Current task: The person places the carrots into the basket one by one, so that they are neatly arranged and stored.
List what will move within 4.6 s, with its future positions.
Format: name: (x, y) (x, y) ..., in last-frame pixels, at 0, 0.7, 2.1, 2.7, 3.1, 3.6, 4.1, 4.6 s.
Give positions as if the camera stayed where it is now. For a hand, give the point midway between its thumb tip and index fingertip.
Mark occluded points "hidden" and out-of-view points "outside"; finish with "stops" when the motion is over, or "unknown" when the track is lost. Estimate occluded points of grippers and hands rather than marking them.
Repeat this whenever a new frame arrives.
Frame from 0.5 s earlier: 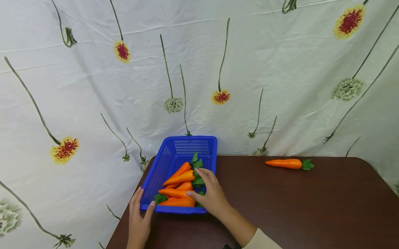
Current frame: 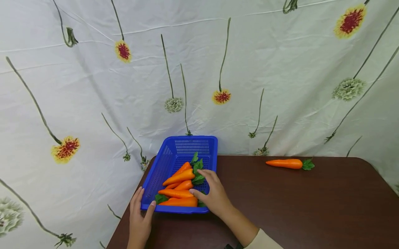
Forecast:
right hand: (185, 179) (198, 174) (255, 158) (283, 152) (289, 154) (289, 163) (289, 165) (288, 167)

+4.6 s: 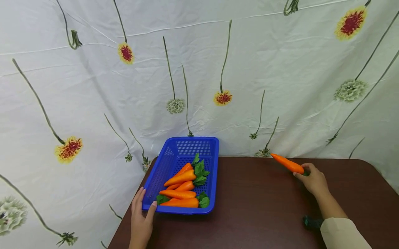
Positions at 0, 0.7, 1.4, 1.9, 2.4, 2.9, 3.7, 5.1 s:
orange toy carrot with green leaves: (292, 166) (285, 164) (270, 163) (255, 164) (234, 171) (209, 182) (183, 192) (180, 195)
right hand: (289, 169) (283, 167) (270, 166) (255, 167) (234, 174) (210, 183) (186, 193) (184, 190)

